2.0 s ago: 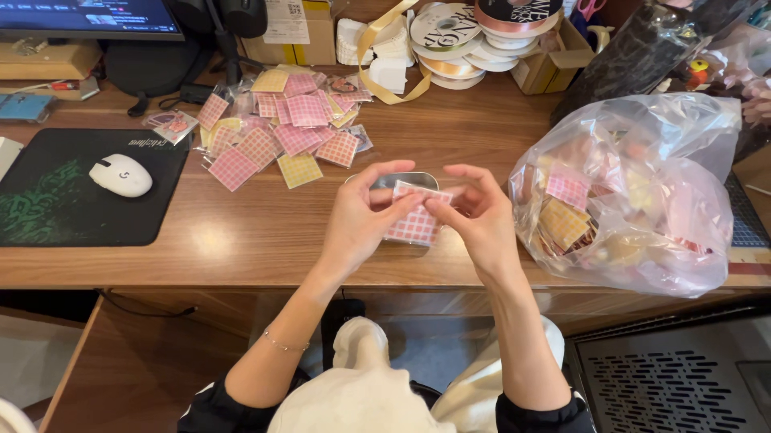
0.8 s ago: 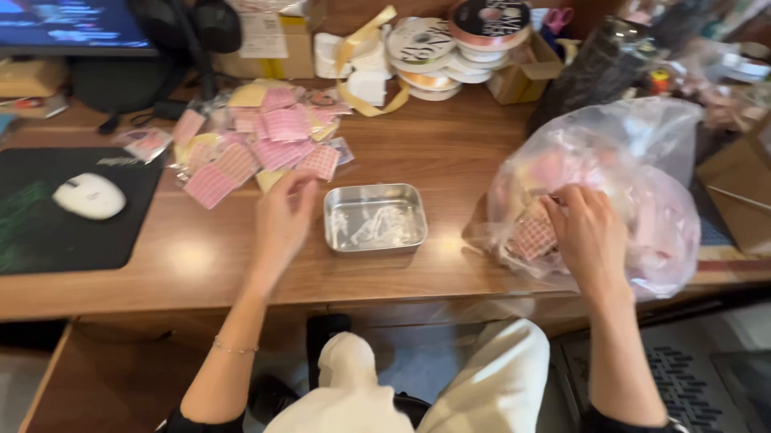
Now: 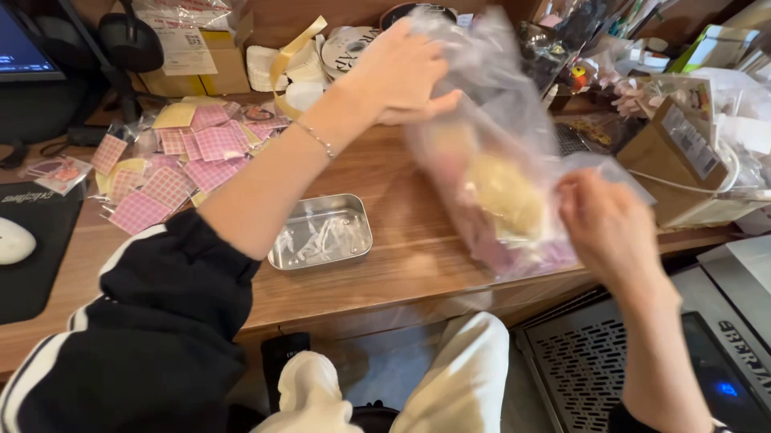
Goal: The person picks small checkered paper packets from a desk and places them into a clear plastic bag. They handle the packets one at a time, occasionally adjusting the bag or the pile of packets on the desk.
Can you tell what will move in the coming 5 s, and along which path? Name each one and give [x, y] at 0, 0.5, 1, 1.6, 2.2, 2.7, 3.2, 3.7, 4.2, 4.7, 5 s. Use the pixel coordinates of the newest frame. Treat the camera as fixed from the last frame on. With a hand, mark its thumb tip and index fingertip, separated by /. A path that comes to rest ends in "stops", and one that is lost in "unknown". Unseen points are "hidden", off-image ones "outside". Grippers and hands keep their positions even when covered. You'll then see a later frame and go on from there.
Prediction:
large clear plastic bag: [500, 168] [504, 191] [489, 186] stops
orange-pink checkered packet: [254, 179] [254, 179] [256, 177] [258, 176] [285, 199] [304, 215] [315, 254] [309, 241] [305, 239] [320, 241] [331, 246]
pink checkered packet: hidden hidden hidden hidden [228, 206] [180, 248] stops
left hand: [462, 98]/[427, 82] [395, 153]/[442, 85] [318, 87]/[324, 81] [275, 201]/[262, 173] [300, 224]/[302, 200] [219, 229]/[219, 218] [275, 244]/[272, 221] [297, 228]/[298, 217] [287, 227]/[289, 218] [341, 223]/[321, 215] [348, 234]/[330, 227]
right hand: [569, 196]/[567, 187] [529, 226]/[606, 142] [425, 205]/[419, 193] [336, 216]/[325, 214] [311, 201]/[311, 186] [331, 204]/[331, 195] [342, 233]/[348, 220] [328, 258]/[334, 239] [335, 249]/[343, 237] [352, 208]/[349, 200] [357, 207]/[353, 200]

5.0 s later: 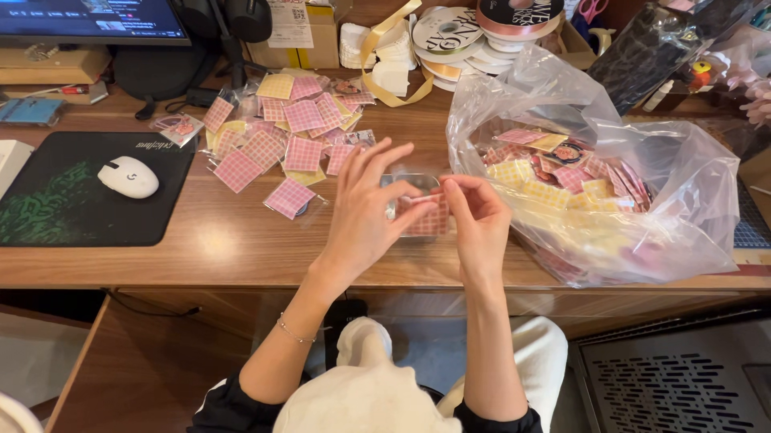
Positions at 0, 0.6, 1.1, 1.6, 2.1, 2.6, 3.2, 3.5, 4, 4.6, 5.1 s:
orange-pink checkered packet: [422, 214] [428, 227] [480, 229] [457, 228] [423, 220] [420, 221] [419, 218] [416, 216] [412, 218] [413, 220] [555, 139]
left hand: [435, 207]/[418, 198] [432, 191]/[435, 192] [369, 189]/[366, 189] [353, 189]/[350, 191] [431, 196]/[435, 177] [415, 191]/[426, 177] [405, 190]/[417, 175] [381, 168]/[411, 171] [409, 203]/[404, 173] [415, 203]/[405, 158] [290, 163]/[289, 136]
right hand: [447, 182]/[442, 175] [440, 201]/[434, 196] [518, 203]/[515, 195] [489, 198]/[486, 190] [451, 187]/[448, 179] [440, 195]/[441, 179] [442, 194]/[441, 182] [445, 197]/[434, 188] [444, 200]/[430, 194] [421, 214]/[437, 168] [591, 142]/[591, 129]

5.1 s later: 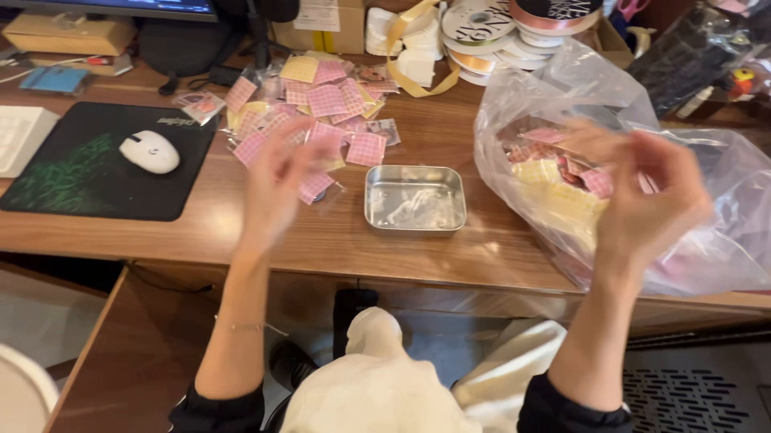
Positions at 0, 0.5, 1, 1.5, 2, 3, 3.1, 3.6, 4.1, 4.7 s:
pink checkered packet: [314, 186] [309, 184] [358, 182] [442, 207] [469, 216] [519, 206] [514, 209] [501, 207] stops
left hand: [316, 148]/[316, 121] [325, 201]/[291, 174] [382, 171]/[385, 175] [446, 194]/[454, 183] [480, 185]/[476, 184] [384, 185]/[384, 183] [382, 186]/[380, 183] [415, 190]/[400, 181] [405, 196]/[408, 183] [410, 207]/[417, 184]
right hand: [629, 147]/[632, 133] [557, 161]/[546, 150] [386, 197]/[403, 174] [461, 177]/[462, 172] [471, 193]/[474, 190] [548, 183]/[553, 179] [542, 184]/[545, 178] [527, 179]/[530, 174] [523, 181]/[526, 176] [520, 182]/[523, 177]

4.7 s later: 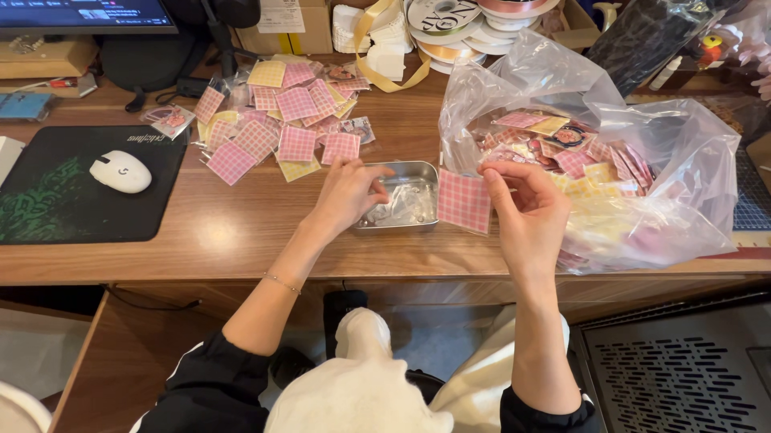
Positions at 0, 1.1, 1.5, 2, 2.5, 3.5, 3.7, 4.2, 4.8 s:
pink checkered packet: [464, 201] [420, 208] [421, 206] [418, 198] [415, 198] [413, 193] [435, 184] [415, 197] [516, 165]
left hand: [388, 204]/[393, 180] [426, 179]/[430, 164] [408, 174]/[420, 157] [395, 166]/[413, 160] [420, 180]/[417, 159] [405, 180]/[407, 159] [359, 152]/[376, 136] [431, 174]/[416, 156] [355, 141]/[370, 129]
right hand: [487, 171]/[489, 166] [441, 176]/[443, 155] [446, 173]/[448, 150] [451, 182]/[440, 173] [457, 186]/[441, 176] [433, 181]/[450, 150] [458, 171]/[472, 147] [446, 172]/[440, 171] [565, 138]/[549, 162]

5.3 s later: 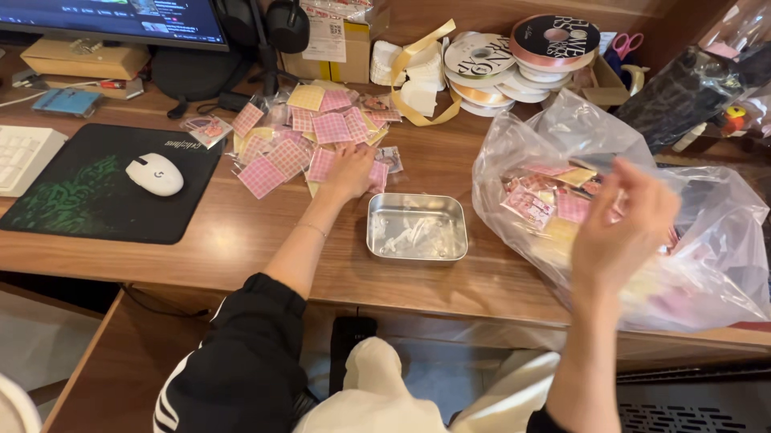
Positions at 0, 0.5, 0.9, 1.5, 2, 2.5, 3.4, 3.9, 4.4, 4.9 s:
pink checkered packet: [372, 176] [392, 197] [350, 245] [321, 267] [449, 258] [493, 260] [442, 240] [437, 234] [431, 229] [422, 230]
left hand: [383, 190]/[378, 150] [397, 213]/[392, 187] [359, 217]/[371, 211] [279, 254]/[285, 240] [426, 192]/[429, 189] [389, 210]/[388, 212] [446, 213]/[447, 196] [423, 204]/[433, 185] [426, 212]/[425, 185] [418, 214]/[414, 184]
right hand: [618, 172]/[615, 162] [408, 178]/[421, 151] [368, 196]/[360, 183] [308, 249]/[291, 249] [461, 224]/[452, 219] [525, 237]/[524, 222] [469, 206]/[472, 184] [464, 207]/[461, 194] [464, 212]/[457, 198] [456, 210]/[446, 200]

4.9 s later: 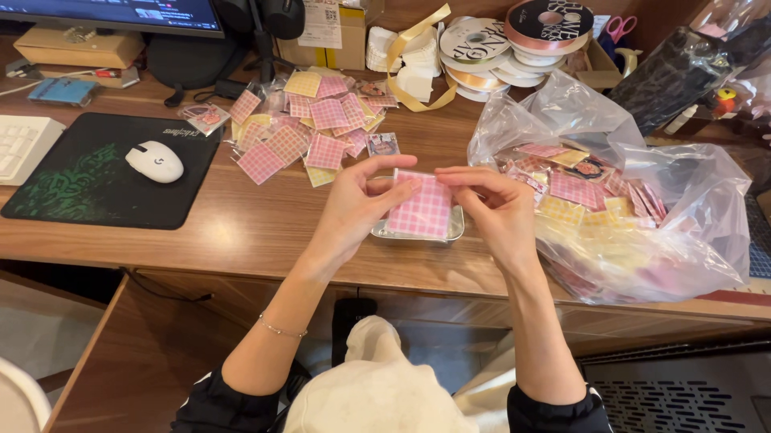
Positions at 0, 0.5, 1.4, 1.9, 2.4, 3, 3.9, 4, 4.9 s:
pink checkered packet: [420, 206] [344, 207] [328, 216] [447, 223] [554, 229] stops
pink checkered packet: [325, 152] [325, 152] [325, 152] [325, 152] [319, 151] [367, 187] [363, 230] [361, 231] [410, 225]
left hand: [417, 190]/[412, 162] [335, 191]/[324, 156] [249, 210]/[267, 164] [302, 169]/[297, 172] [325, 156]/[304, 154] [384, 194]/[371, 180] [364, 186]/[359, 184] [361, 185]/[356, 184] [415, 188]/[417, 186]
right hand: [453, 187]/[443, 177] [347, 192]/[365, 135] [369, 195]/[356, 180] [551, 163]/[568, 147] [401, 172]/[395, 161] [388, 173]/[385, 170] [400, 197]/[395, 184] [394, 199]/[392, 183] [418, 193]/[413, 186]

